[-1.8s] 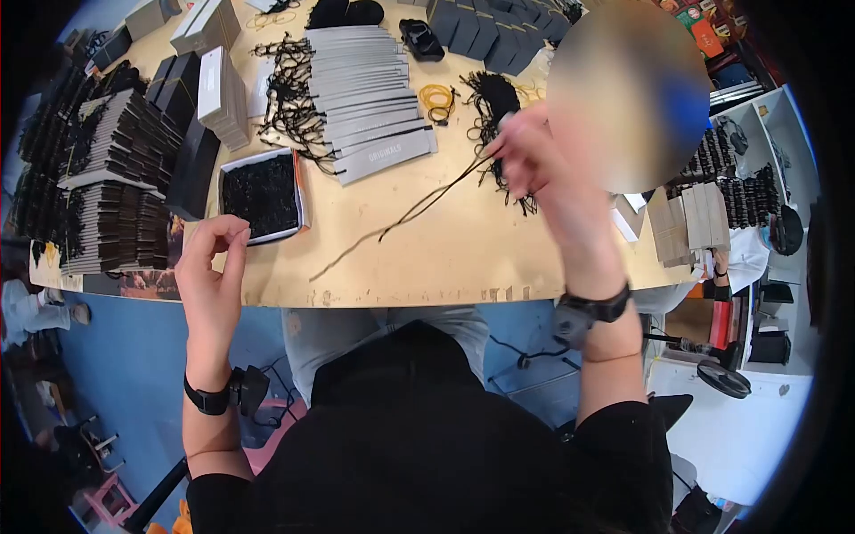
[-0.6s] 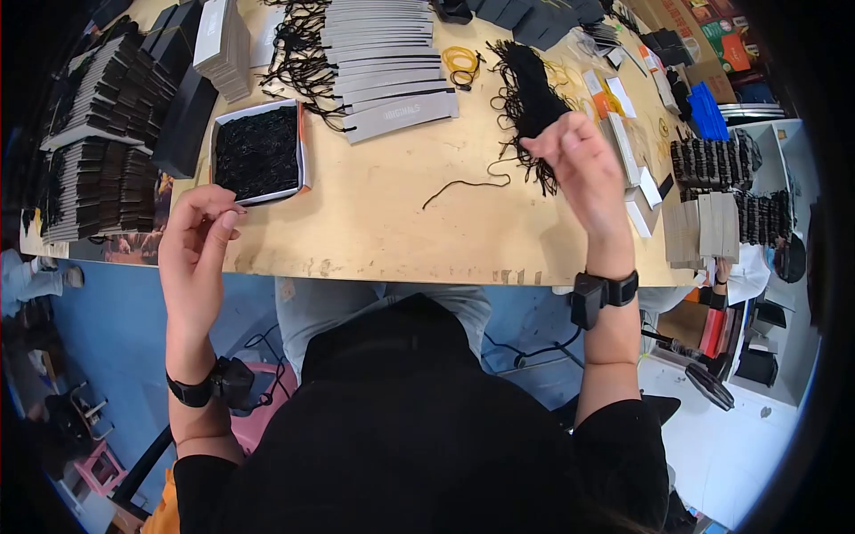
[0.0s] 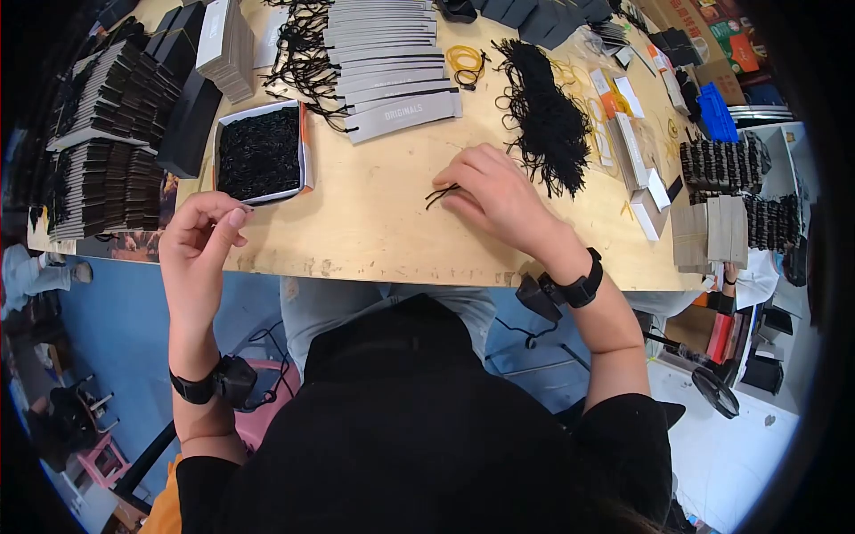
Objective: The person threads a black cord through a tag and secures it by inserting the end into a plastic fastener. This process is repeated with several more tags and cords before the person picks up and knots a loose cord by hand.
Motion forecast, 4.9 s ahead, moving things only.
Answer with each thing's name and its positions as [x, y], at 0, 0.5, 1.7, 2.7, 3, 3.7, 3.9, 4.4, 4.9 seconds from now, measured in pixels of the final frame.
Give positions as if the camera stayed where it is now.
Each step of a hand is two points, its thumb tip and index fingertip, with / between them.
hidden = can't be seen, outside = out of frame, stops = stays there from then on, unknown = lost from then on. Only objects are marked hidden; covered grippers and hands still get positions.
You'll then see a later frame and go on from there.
black cord: [446, 191] [398, 199] [396, 239] [395, 227] [382, 229] [386, 168] [389, 164] [379, 159] [329, 128]
small black safety pin: [250, 210] hidden hidden [320, 146] [325, 144] [303, 133] [310, 139] hidden hidden
left hand: [239, 212]/[239, 207] [290, 190]/[324, 181] [256, 156]/[312, 132] [303, 158]/[305, 144] [309, 158]/[313, 147] [289, 149]/[284, 137] [292, 159]/[290, 143] [305, 180]/[301, 156] [293, 132]/[299, 124]
right hand: [452, 199]/[455, 189] [403, 179]/[407, 171] [349, 124]/[347, 123] [341, 144]/[345, 141] [340, 141]/[345, 143] [332, 165]/[348, 168] [335, 160]/[348, 164] [335, 161]/[337, 153] [341, 143]/[349, 126]

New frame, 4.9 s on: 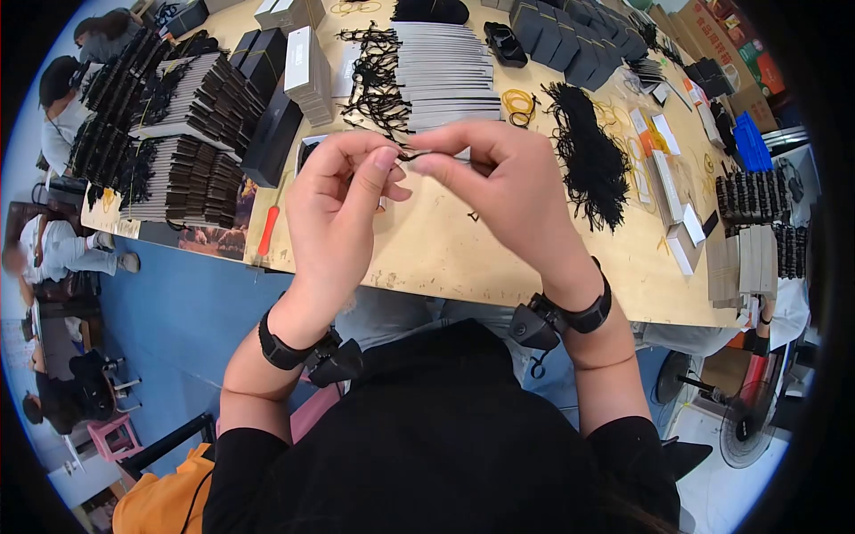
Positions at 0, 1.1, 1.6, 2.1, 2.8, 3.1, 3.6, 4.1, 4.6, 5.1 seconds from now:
black cord: [417, 156] [410, 189] [415, 180] [412, 217] [409, 207] [399, 187] [406, 189] [387, 202] [387, 197] [392, 222]
small black safety pin: hidden hidden hidden hidden [411, 217] [401, 196] [415, 200] [429, 204] [417, 199] hidden
left hand: [389, 156]/[393, 150] [399, 197]/[402, 188] [402, 181]/[400, 183] [411, 222]/[402, 220] [395, 203]/[394, 199] [383, 182]/[391, 188] [392, 187]/[396, 189] [392, 212]/[391, 201] [394, 201]/[392, 189] [374, 228]/[372, 230]
right hand: [427, 168]/[431, 156] [418, 204]/[428, 202] [437, 177]/[430, 171] [427, 217]/[431, 206] [417, 199]/[417, 204] [425, 181]/[433, 170] [419, 209]/[430, 191] [444, 184]/[446, 196] [444, 185]/[443, 176] [408, 231]/[411, 227]

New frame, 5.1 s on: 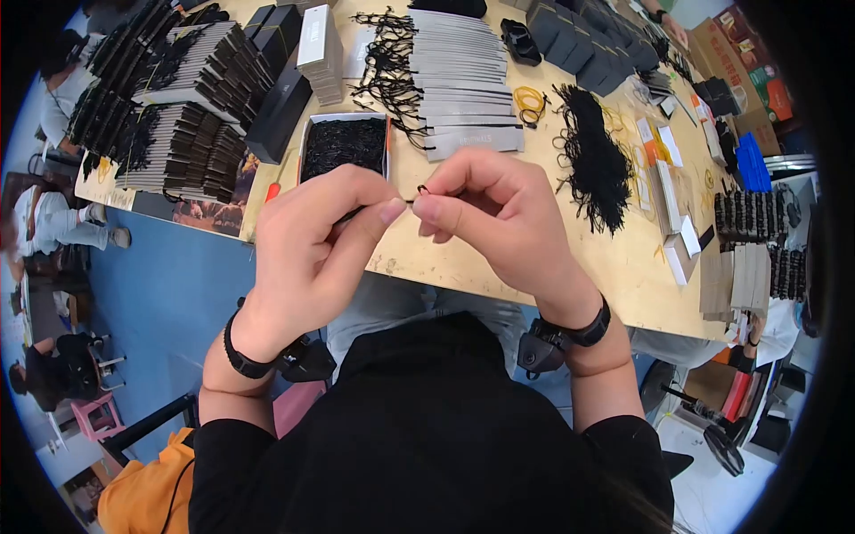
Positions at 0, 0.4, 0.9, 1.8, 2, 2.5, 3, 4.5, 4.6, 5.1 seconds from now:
black cord: [409, 202] [297, 230] [219, 264] [203, 304] [213, 310] [243, 269] [257, 267] [250, 274] [243, 274] [300, 278]
grey paper tag: [314, 35] [314, 35] [314, 35] [256, 256] [265, 291] [271, 270] [266, 265] [246, 286] [243, 292] [295, 293]
left hand: [389, 207]/[386, 209] [270, 251]/[273, 252] [173, 328]/[176, 313] [206, 309]/[211, 297] [214, 315]/[214, 307] [244, 275]/[238, 270] [252, 269]/[250, 250] [237, 288]/[243, 278] [235, 291]/[241, 281] [288, 294]/[300, 281]
right hand: [425, 212]/[426, 209] [328, 196]/[331, 204] [257, 214]/[268, 224] [255, 270]/[262, 256] [262, 292]/[282, 295] [269, 271]/[285, 273] [268, 268]/[285, 268] [261, 288]/[263, 277] [253, 274]/[254, 272] [309, 263]/[302, 266]

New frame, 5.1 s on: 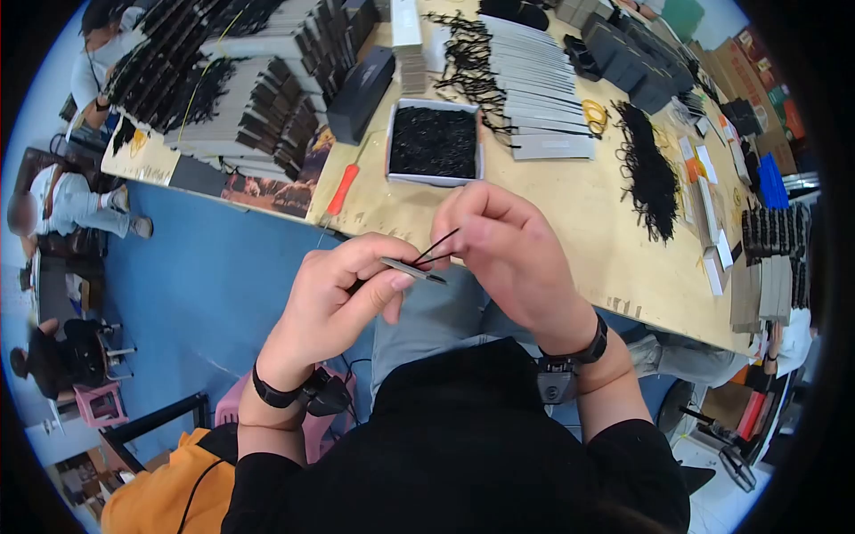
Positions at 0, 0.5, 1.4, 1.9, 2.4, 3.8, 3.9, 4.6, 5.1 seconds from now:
black cord: [433, 250] [599, 185] [614, 151] [598, 153] [514, 138] [495, 128] stops
grey paper tag: [412, 271] [577, 199] [573, 163] [590, 241] [567, 184] [547, 134] stops
black cord: hidden hidden hidden hidden hidden [696, 153] [717, 149] [622, 236] [590, 232]
left hand: [401, 273]/[416, 259] [555, 201]/[562, 171] [622, 181]/[624, 144] [641, 210]/[638, 236] [519, 65]/[534, 110] [455, 139]/[456, 135] [450, 134]/[452, 130] [441, 168]/[442, 163] [435, 180]/[434, 175]
right hand: [466, 226]/[447, 233] [667, 187]/[665, 135] [677, 133]/[672, 125] [639, 90]/[624, 72] [607, 190]/[600, 193] [708, 157]/[708, 159] [731, 135]/[731, 139] [635, 228]/[639, 229] [602, 194]/[607, 193]

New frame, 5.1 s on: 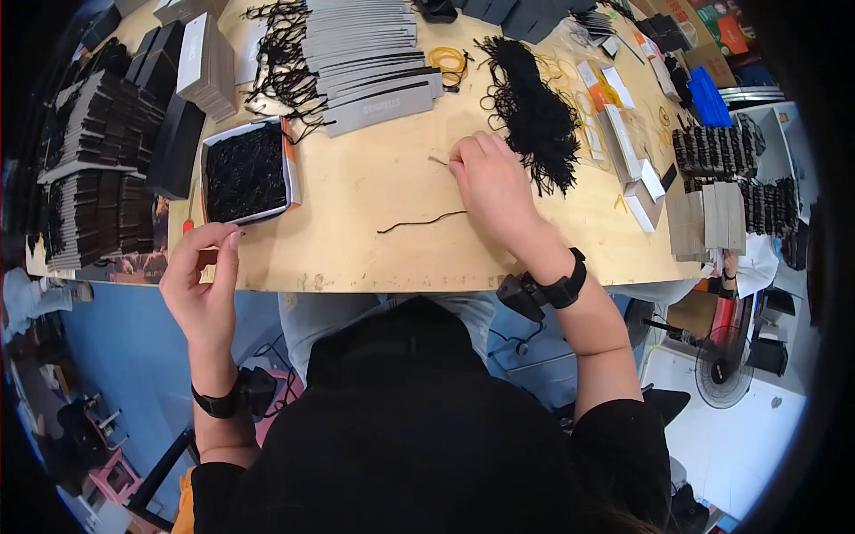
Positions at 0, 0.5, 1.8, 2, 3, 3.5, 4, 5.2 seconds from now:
black cord: [448, 214] [411, 219] [339, 213] [325, 219] [317, 213] [333, 190] [313, 191] [265, 175]
small black safety pin: [242, 234] [241, 240] hidden hidden hidden [267, 174] [256, 166] hidden
left hand: [231, 237]/[228, 232] [234, 245]/[232, 237] [299, 216]/[301, 204] [296, 221]/[298, 205] [304, 224]/[299, 210] [245, 182]/[247, 155] [229, 174]/[239, 164] [260, 204]/[238, 193]
right hand: [457, 165]/[463, 162] [413, 226]/[416, 215] [359, 200]/[353, 197] [342, 216]/[342, 212] [329, 216]/[332, 204] [323, 184]/[327, 177] [278, 198]/[284, 191] [288, 188]/[293, 170]

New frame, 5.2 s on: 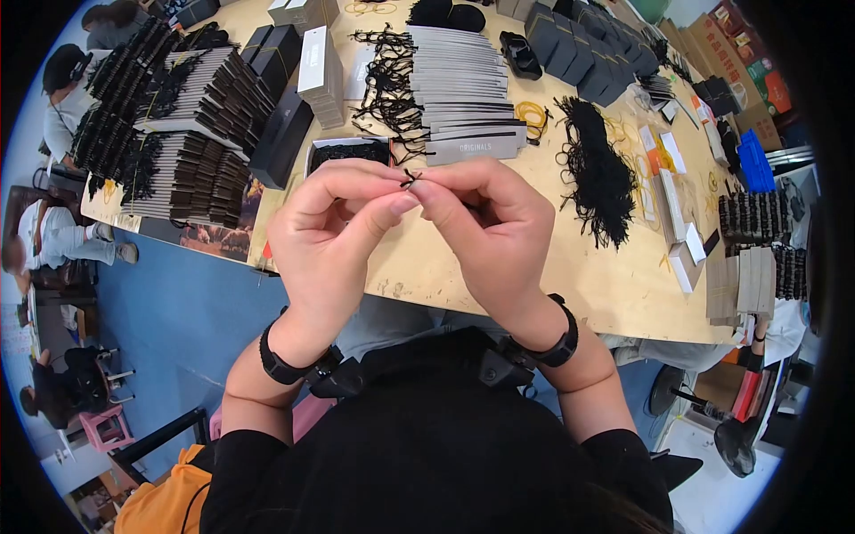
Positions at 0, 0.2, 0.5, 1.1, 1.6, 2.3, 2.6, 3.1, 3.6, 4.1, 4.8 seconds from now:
black cord: [410, 180] [423, 197] [416, 200] [395, 194] [407, 198] [401, 216] [407, 242] [399, 226] [403, 211] [362, 225] [290, 277]
small black safety pin: hidden hidden hidden hidden hidden hidden hidden [405, 239] [400, 231] [395, 223] hidden
left hand: [402, 201]/[389, 188] [405, 212]/[399, 193] [401, 206]/[406, 188] [386, 175]/[383, 172] [373, 206]/[378, 202] [384, 209]/[380, 210] [398, 234]/[389, 236] [393, 228]/[389, 220] [389, 216]/[391, 209] [373, 233]/[370, 214] [268, 292]/[270, 288]
right hand: [425, 195]/[430, 183] [432, 204]/[431, 189] [425, 213]/[424, 197] [411, 193]/[398, 203] [409, 205]/[415, 209] [426, 219]/[430, 208] [425, 238]/[433, 231] [421, 219]/[418, 220] [418, 222]/[429, 210] [422, 204]/[425, 199] [315, 266]/[321, 261]

